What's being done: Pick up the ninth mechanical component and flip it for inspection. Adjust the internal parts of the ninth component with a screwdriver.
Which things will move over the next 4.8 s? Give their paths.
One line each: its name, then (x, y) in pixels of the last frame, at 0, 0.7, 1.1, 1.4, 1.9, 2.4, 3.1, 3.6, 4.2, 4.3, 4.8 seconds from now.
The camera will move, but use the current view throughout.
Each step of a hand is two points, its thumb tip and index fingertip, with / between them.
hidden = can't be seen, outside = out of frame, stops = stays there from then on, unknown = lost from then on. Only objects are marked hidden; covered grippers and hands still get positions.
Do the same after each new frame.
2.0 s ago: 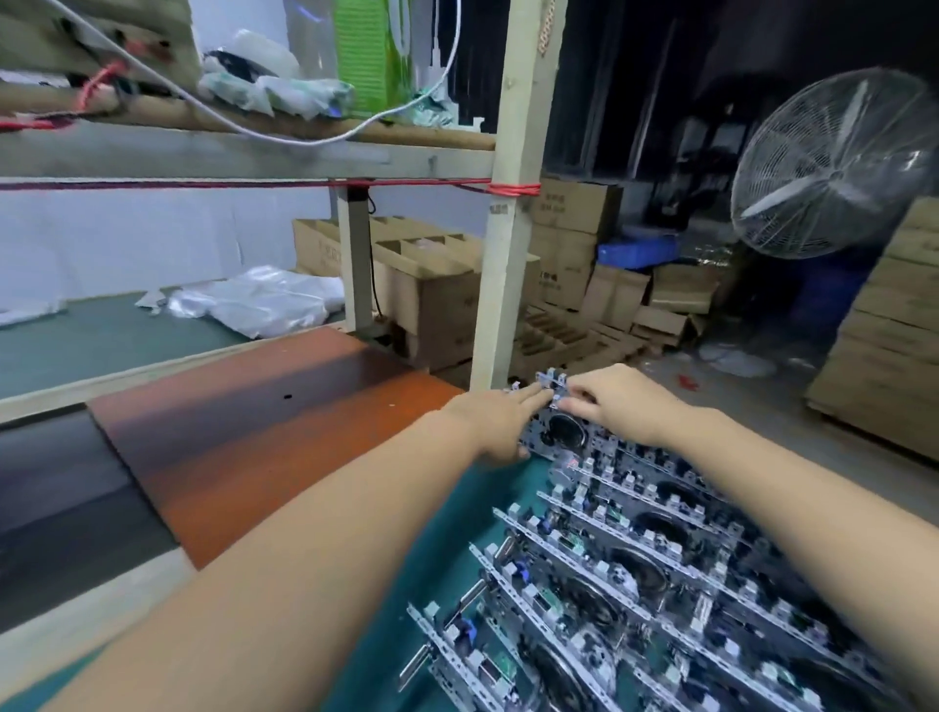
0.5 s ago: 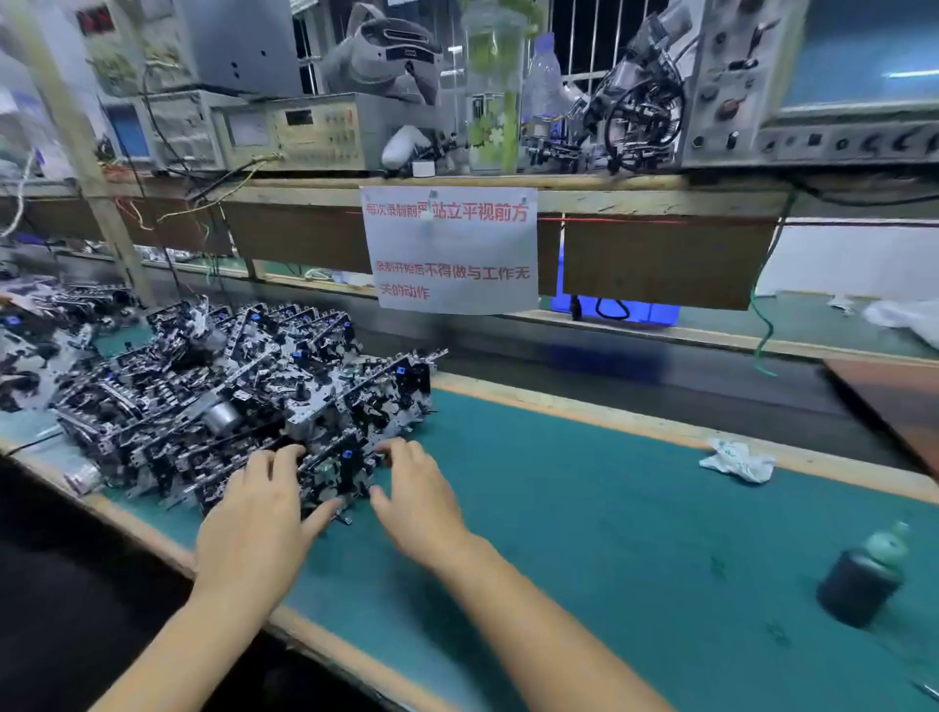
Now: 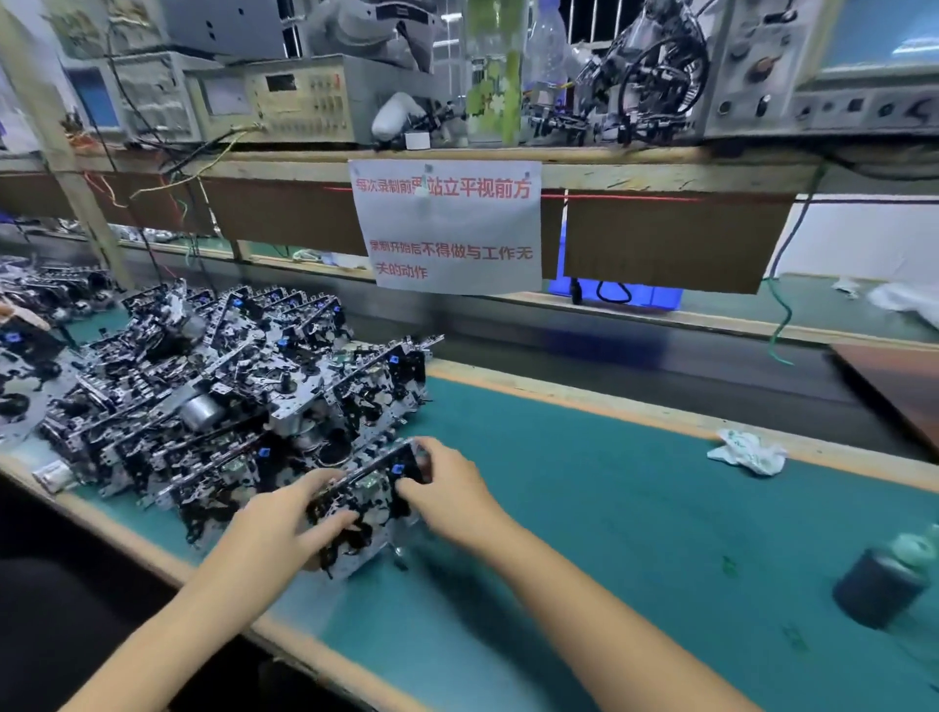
metal cassette mechanism: (367, 506) (800, 665) (789, 663) (792, 655) (789, 665) (799, 621) (743, 612) (730, 611) (739, 613) (743, 610) (748, 610)
green-handled screwdriver: hidden outside outside outside outside outside outside (905, 691) outside outside outside
left hand: (359, 506)/(354, 464) outside/(801, 613) outside/(789, 563) outside/(774, 547) outside/(786, 566) (708, 510)/(769, 582) (688, 516)/(793, 589) (698, 514)/(729, 574) (693, 515)/(765, 591) (698, 520)/(796, 595) (701, 517)/(800, 591)
right hand: (397, 477)/(399, 442) (882, 660)/(891, 702) (868, 674)/(878, 700) (889, 673)/(878, 672) outside/(801, 570) outside/(777, 618) (937, 670)/outside (792, 619)/(854, 699) (794, 621)/outside (794, 620)/outside (796, 618)/outside

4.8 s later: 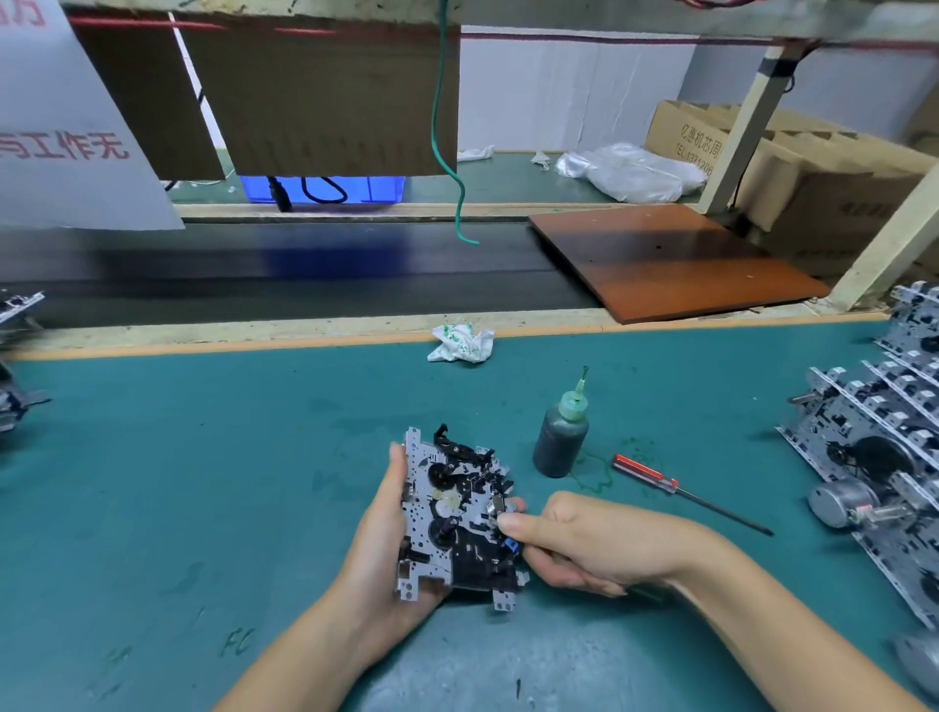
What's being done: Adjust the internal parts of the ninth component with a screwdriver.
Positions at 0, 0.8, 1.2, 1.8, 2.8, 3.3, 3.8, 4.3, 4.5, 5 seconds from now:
metal cassette mechanism: (459, 518) (437, 504) (441, 517) (442, 526) (440, 528) (448, 534) (456, 541) stops
green-handled screwdriver: (640, 589) (772, 581) stops
oil bottle with green nozzle: (560, 436) (563, 435) (600, 411) (614, 442) (611, 436) (616, 416) (559, 380) (522, 369) (526, 369) (636, 428)
left hand: (404, 441)/(499, 477) (362, 432)/(481, 474) (403, 449)/(491, 476) (405, 456)/(489, 480) (406, 458)/(435, 488) unknown
right hand: (495, 509)/(575, 575) (540, 455)/(570, 408) (570, 420)/(587, 392) (603, 411)/(598, 438) (569, 422)/(583, 419) (613, 408)/(608, 401) (543, 375)/(551, 367) (513, 365)/(517, 355) (518, 365)/(524, 356) (633, 414)/(620, 422)

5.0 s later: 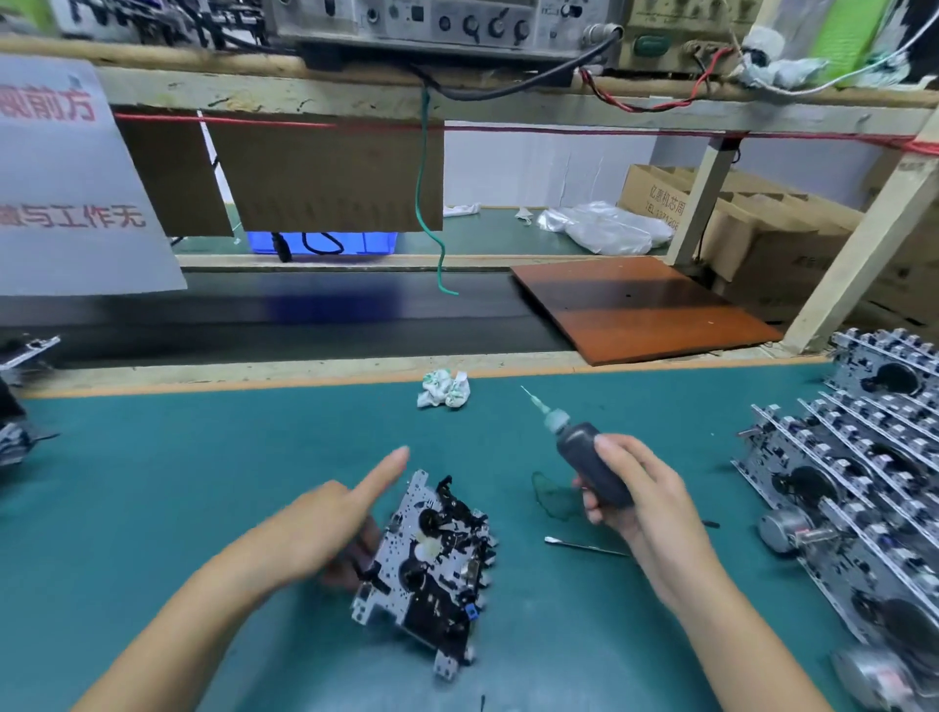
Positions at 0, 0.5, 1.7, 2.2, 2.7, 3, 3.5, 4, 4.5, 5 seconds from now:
metal cassette mechanism: (431, 570) (469, 532) (451, 558) (453, 564) (457, 596) (471, 622) (461, 589) (469, 589) (471, 598) (473, 595)
oil bottle with green nozzle: (588, 458) (596, 473) (584, 483) (553, 463) (548, 506) stops
left hand: (412, 450)/(401, 560) (415, 470)/(498, 521) (400, 482)/(479, 515) (409, 482)/(482, 520) (435, 509)/(458, 540) (498, 526)/(518, 594) (391, 496)/(362, 554) (453, 687)/(359, 699) outside/(359, 706) outside/(352, 690)
right hand: (587, 445)/(577, 453) (602, 439)/(572, 446) (593, 447)/(584, 485) (528, 483)/(569, 458) (552, 509)/(587, 462) (568, 641)/(539, 570) (491, 673)/(553, 634) (495, 683)/(564, 661) (495, 681)/(568, 664) (502, 668)/(572, 671)

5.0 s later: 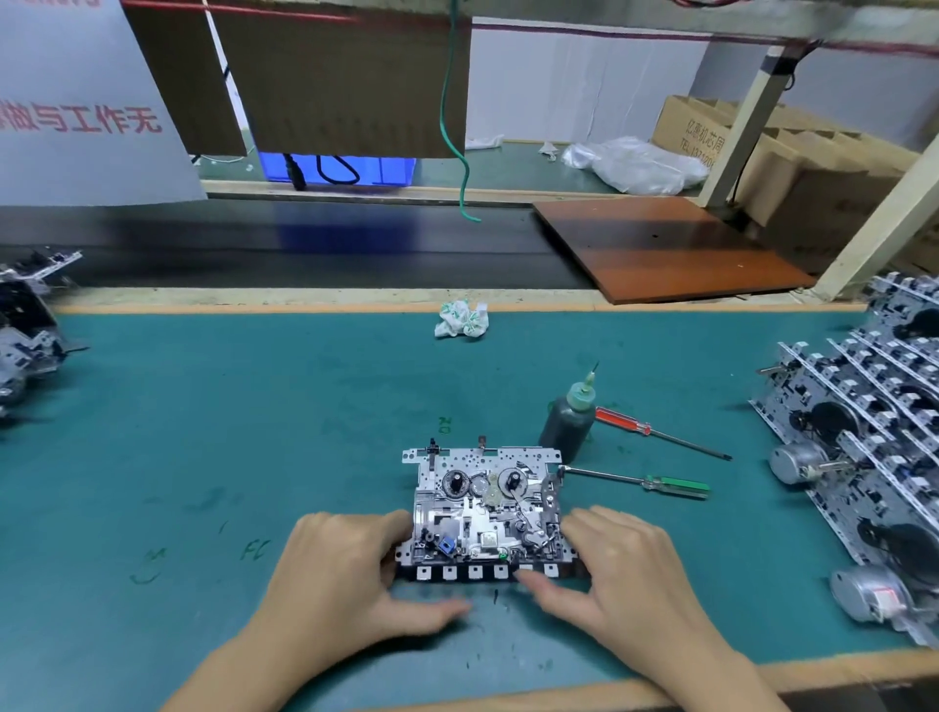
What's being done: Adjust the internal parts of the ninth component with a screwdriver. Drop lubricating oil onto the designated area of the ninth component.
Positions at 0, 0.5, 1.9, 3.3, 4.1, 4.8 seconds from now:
metal cassette mechanism: (486, 514) (483, 516) (497, 487) (502, 488) (490, 494) (888, 289)
left hand: (466, 604)/(378, 575) (469, 602)/(370, 582) (513, 452)/(533, 433) (508, 455)/(540, 448) (478, 466)/(488, 465) (915, 224)/(925, 216)
right hand: (517, 566)/(581, 573) (517, 577)/(584, 577) (498, 491)/(501, 450) (495, 494)/(501, 450) (483, 453)/(510, 417) (912, 222)/outside

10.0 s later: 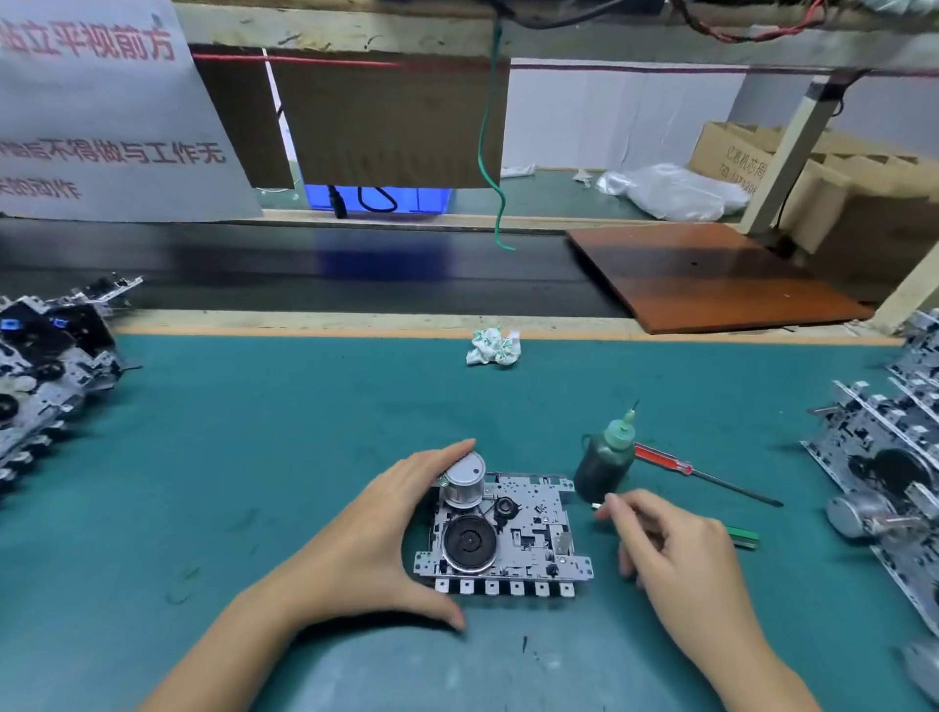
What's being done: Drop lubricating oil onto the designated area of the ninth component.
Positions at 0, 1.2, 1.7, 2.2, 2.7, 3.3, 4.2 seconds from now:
metal cassette mechanism: (502, 531) (495, 533) (493, 517) (478, 509) (476, 514) (477, 516) (489, 519)
green-handled screwdriver: (737, 537) (737, 537) (737, 537) (604, 512) (637, 605) (645, 605) (656, 583)
left hand: (481, 626)/(479, 439) (484, 598)/(447, 407) (427, 422)/(550, 473) (428, 437)/(518, 478) (430, 443)/(522, 495) (439, 446)/(520, 487) (450, 449)/(526, 484)
right hand: (605, 502)/(598, 537) (499, 615)/(503, 477) (516, 538)/(524, 587) (598, 522)/(622, 532) (519, 530)/(548, 579) (519, 517)/(560, 592) (515, 517)/(597, 578)

